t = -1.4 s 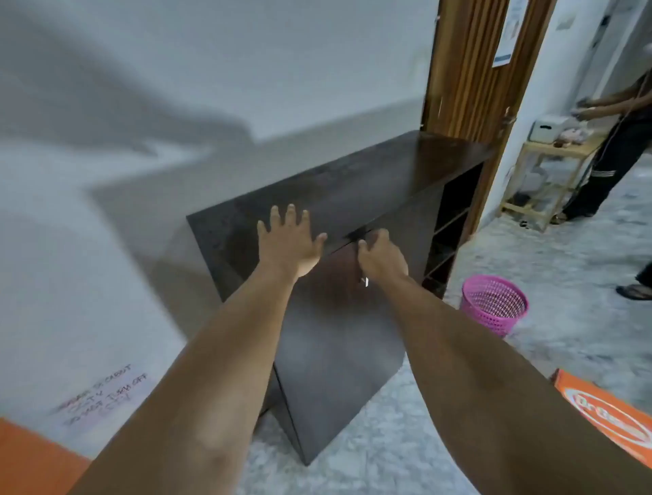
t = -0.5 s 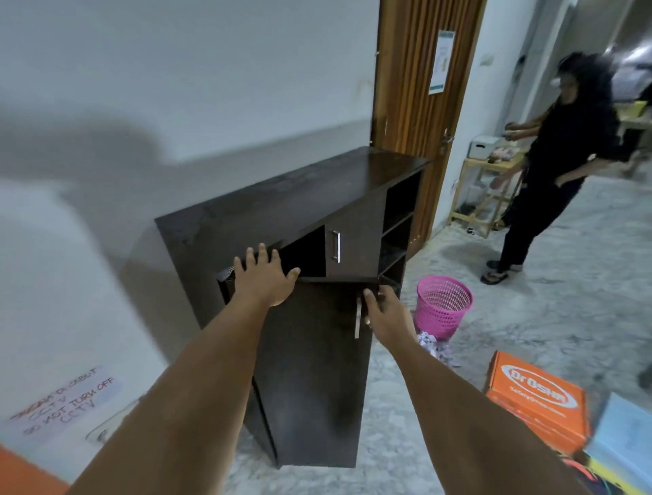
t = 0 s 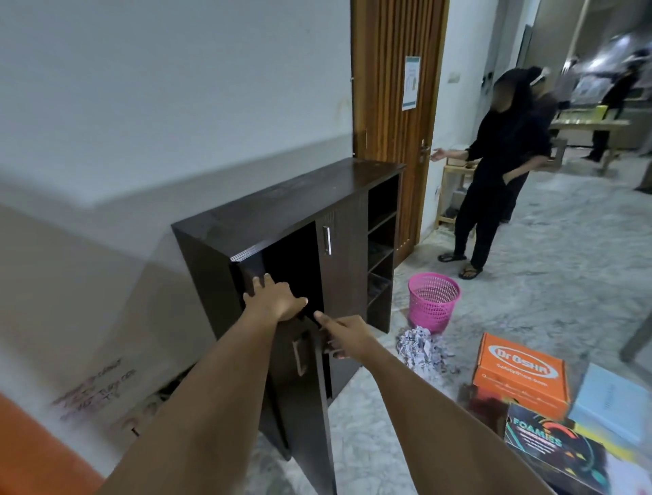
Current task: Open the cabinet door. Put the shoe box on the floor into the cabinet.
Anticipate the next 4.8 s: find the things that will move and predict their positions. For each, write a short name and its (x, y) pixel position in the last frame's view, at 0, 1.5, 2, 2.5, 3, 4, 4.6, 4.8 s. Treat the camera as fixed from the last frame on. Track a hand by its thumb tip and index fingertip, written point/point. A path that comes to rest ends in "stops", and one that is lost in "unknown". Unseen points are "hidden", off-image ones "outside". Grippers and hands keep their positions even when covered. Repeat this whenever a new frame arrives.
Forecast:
dark cabinet door: (304, 408) (248, 289) stops
dark cabinet door: (344, 281) (355, 230) (364, 242) (404, 244) (408, 252) (383, 366) stops
black Foamies shoe box: (555, 447) (555, 447) (555, 447) (555, 447) (555, 447) (555, 447) (547, 442) (529, 430)
left hand: (303, 300)/(284, 286) (313, 213)/(306, 205) (315, 213)/(308, 205) (320, 213)/(306, 205) (384, 228)/(367, 213) (526, 385)/(509, 384) (515, 426)/(508, 431) (496, 419)/(490, 425)
right hand: (316, 314)/(322, 341) (324, 230)/(331, 232) (334, 244)/(341, 242) (408, 232)/(426, 224) (420, 217)/(451, 218) (569, 405)/(582, 429) (576, 454)/(593, 474) (553, 436)/(575, 461)

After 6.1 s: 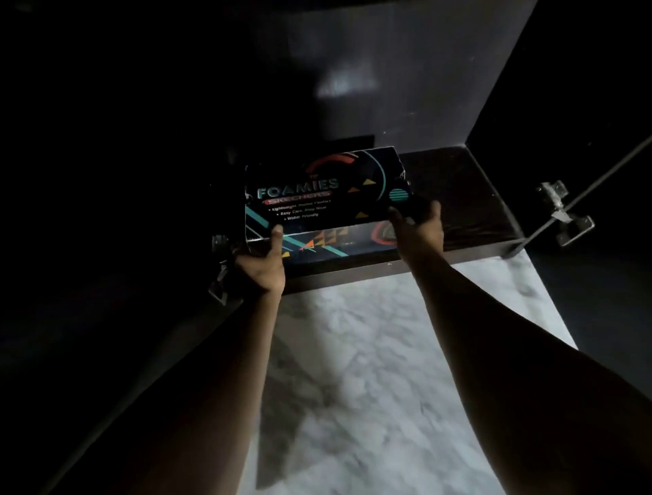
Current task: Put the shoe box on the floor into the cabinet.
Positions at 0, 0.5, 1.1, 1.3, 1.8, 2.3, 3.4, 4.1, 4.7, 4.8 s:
black Foamies shoe box: (326, 202) (300, 208) (322, 239) stops
tan shoe box with diamond logo: outside outside outside outside outside outside (484, 338) (295, 146) (322, 172) (322, 172)
left hand: (278, 218)/(261, 237) (276, 203)/(272, 230) (597, 487)/(567, 476) outside outside outside (364, 293)/(335, 283) (233, 151)/(209, 166) (301, 209)/(284, 219) (353, 235)/(338, 241)
right hand: (391, 216)/(413, 209) (385, 195)/(421, 197) outside outside unknown

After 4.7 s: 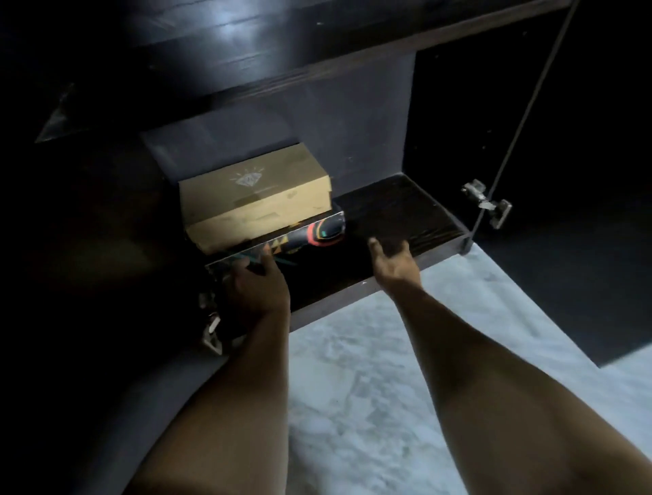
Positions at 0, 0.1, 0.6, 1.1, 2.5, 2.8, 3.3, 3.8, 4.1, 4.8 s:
dark grey Onitsuka Tiger shoe box: hidden hidden hidden outside (308, 179) (249, 162) (236, 150) (260, 166) stops
left hand: (265, 249)/(254, 263) (314, 258)/(304, 269) outside outside (207, 215)/(195, 225) (173, 187)/(176, 199) (162, 165)/(172, 200) (396, 269)/(381, 280) outside unknown
right hand: (372, 241)/(393, 245) (416, 278)/(433, 283) outside unknown

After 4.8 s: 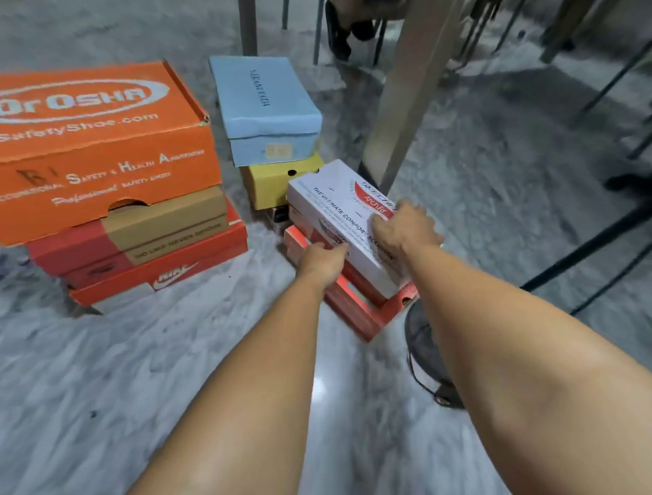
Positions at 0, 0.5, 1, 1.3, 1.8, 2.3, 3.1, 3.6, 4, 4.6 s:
white Skechers Arch Fit shoe box: (348, 219) (328, 261) outside outside hidden hidden hidden hidden hidden hidden
red GoWalk 4 shoe box: (351, 298) (351, 298) (351, 298) (351, 298) (351, 298) (351, 298) (351, 298) (351, 298) (345, 266) (300, 303)
left hand: (347, 244)/(339, 254) (303, 244)/(291, 266) outside outside unknown
right hand: (374, 217)/(396, 212) (338, 255)/(369, 246) (66, 455)/(81, 413) outside outside outside outside (193, 281)/(195, 279) (368, 255)/(394, 242) (333, 316)/(343, 297)

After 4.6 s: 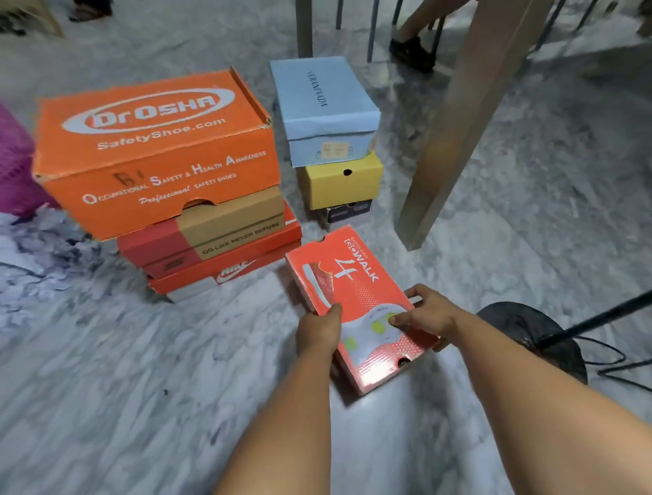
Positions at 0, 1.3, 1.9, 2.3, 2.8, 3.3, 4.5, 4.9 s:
red GoWalk 4 shoe box: (357, 304) outside hidden hidden hidden hidden hidden hidden
orange Dr. Osha shoe box: (158, 148) hidden hidden hidden hidden hidden (187, 149) (187, 155)
left hand: (341, 302)/(337, 319) outside outside unknown
right hand: (391, 320)/(402, 302) outside outside outside outside outside (227, 96)/(254, 88) (249, 123)/(268, 125)

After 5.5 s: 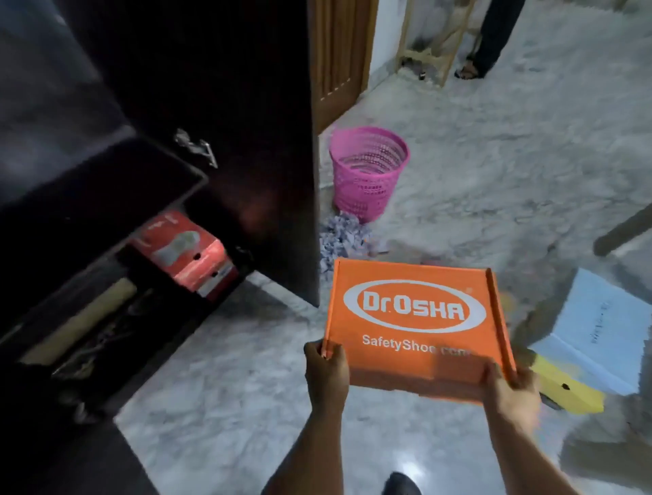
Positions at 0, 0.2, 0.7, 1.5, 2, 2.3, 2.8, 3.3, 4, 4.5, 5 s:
orange Dr. Osha shoe box: (416, 322) (341, 346) (108, 253) (9, 242) (47, 244) stops
tan and red Skechers Performance shoe box: (452, 319) (452, 319) (452, 319) (452, 319) (452, 319) (452, 319) (452, 319) (459, 310) (359, 349) (40, 212) outside
left hand: (338, 344)/(330, 347) (223, 394)/(216, 398) outside outside (99, 300)/(101, 311) (324, 303)/(315, 303) (441, 311)/(426, 306) (427, 297)/(416, 302) (302, 363)/(294, 353) outside outside
right hand: (487, 360)/(498, 366) (410, 386)/(427, 383) (154, 243)/(167, 234) (54, 205)/(71, 189) (157, 229)/(188, 235) (383, 283)/(395, 293) (526, 326)/(537, 337) (493, 336)/(503, 337) (406, 361)/(417, 347) (123, 215)/(169, 199) outside/(5, 129)

